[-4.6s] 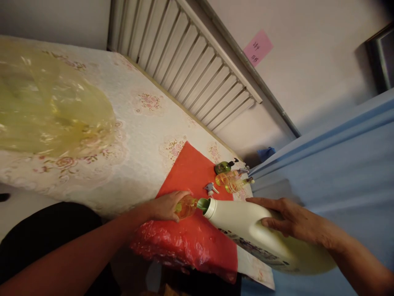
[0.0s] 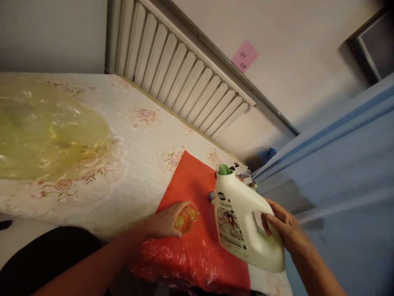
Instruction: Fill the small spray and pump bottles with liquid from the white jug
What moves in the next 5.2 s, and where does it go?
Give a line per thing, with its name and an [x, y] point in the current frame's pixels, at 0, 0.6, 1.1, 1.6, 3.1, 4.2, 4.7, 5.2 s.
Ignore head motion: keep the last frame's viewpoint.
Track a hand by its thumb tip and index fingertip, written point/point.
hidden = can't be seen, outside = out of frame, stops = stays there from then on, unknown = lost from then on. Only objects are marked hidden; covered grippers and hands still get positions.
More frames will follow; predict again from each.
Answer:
white detergent jug with green spout: [245, 222] [217, 178] [206, 179] [202, 183] [203, 186] stops
small clear yellow bottle: [185, 220] [186, 218] [188, 219] [189, 227] [217, 238] hidden [222, 244] [223, 243]
grey trigger spray head with tube: [212, 197] hidden hidden hidden [236, 193] [240, 233] [235, 231] [231, 219]
left hand: [179, 234]/[190, 202] [180, 235]/[190, 205] [182, 235]/[193, 209] [181, 248]/[192, 213] [209, 254]/[209, 220] unknown
right hand: [265, 213]/[256, 199] [227, 180]/[229, 185] [214, 182]/[216, 185] [209, 189]/[211, 192] [232, 197]/[230, 193] [230, 237]/[225, 227] [224, 238]/[221, 228] [210, 246]/[215, 228]

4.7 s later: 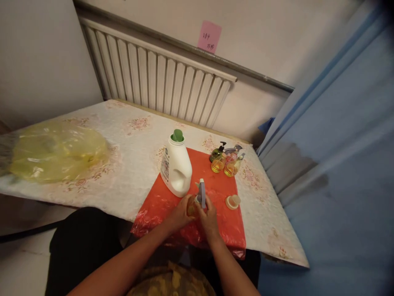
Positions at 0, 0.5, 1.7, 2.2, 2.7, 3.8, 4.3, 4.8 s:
small clear yellow bottle: [193, 206] [196, 206] [215, 203] [217, 202] [216, 190] [220, 174] stops
grey trigger spray head with tube: [201, 194] [203, 187] [233, 185] [234, 185] [230, 173] [232, 160] stops
right hand: [197, 203]/[197, 196] [191, 212]/[196, 199] [214, 202]/[220, 195] [215, 202]/[221, 197] [214, 189]/[219, 183] [218, 174]/[226, 169] [211, 201]/[210, 197] [205, 219]/[201, 214]

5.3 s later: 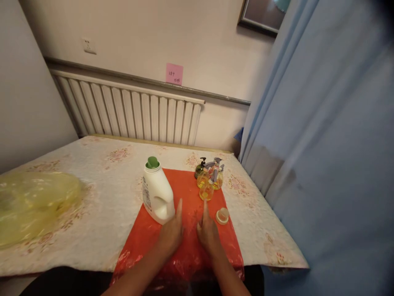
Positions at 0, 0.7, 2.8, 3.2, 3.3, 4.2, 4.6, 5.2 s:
small clear yellow bottle: [206, 191] [206, 191] [197, 208] [189, 226] [189, 226] [186, 230] [184, 234] [181, 235]
grey trigger spray head with tube: [213, 174] [213, 174] [204, 188] [193, 202] [193, 203] [186, 206] [172, 198] [173, 199]
left hand: [181, 226]/[179, 201] [177, 226]/[180, 204] [187, 240]/[185, 215] unknown
right hand: [201, 224]/[205, 201] [204, 228]/[206, 205] [197, 206]/[200, 202] [187, 228]/[188, 220] [187, 229]/[188, 220] [184, 234]/[185, 221] [182, 239]/[184, 220] [178, 241]/[181, 220]

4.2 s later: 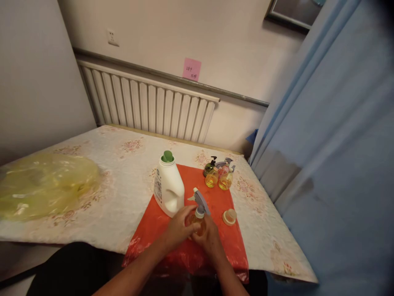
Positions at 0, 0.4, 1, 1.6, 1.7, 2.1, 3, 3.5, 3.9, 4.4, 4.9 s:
small clear yellow bottle: [196, 224] [194, 229] [191, 229] [190, 230] [190, 231] [190, 231] [190, 232] [191, 227] [198, 185] [187, 158] [183, 155]
grey trigger spray head with tube: [199, 202] [190, 193] [192, 194] [177, 191] [171, 191] [161, 190] [194, 203] [147, 184] [128, 179] [125, 181] [123, 182]
left hand: [199, 224]/[199, 207] [197, 209]/[199, 204] [195, 211]/[197, 211] [184, 201]/[185, 197] [179, 199]/[180, 195] [174, 200]/[174, 196] [192, 214]/[198, 214] [158, 193]/[161, 189] [139, 188]/[146, 182] [134, 191]/[141, 186] [133, 192]/[140, 187]
right hand: [193, 229]/[194, 216] [191, 233]/[194, 215] [187, 234]/[191, 215] [188, 238]/[195, 214] [188, 242]/[197, 215] [187, 240]/[195, 218] [186, 238]/[192, 218] [188, 234]/[195, 212] [194, 192]/[200, 174] [188, 164]/[184, 147] [187, 161]/[180, 144]

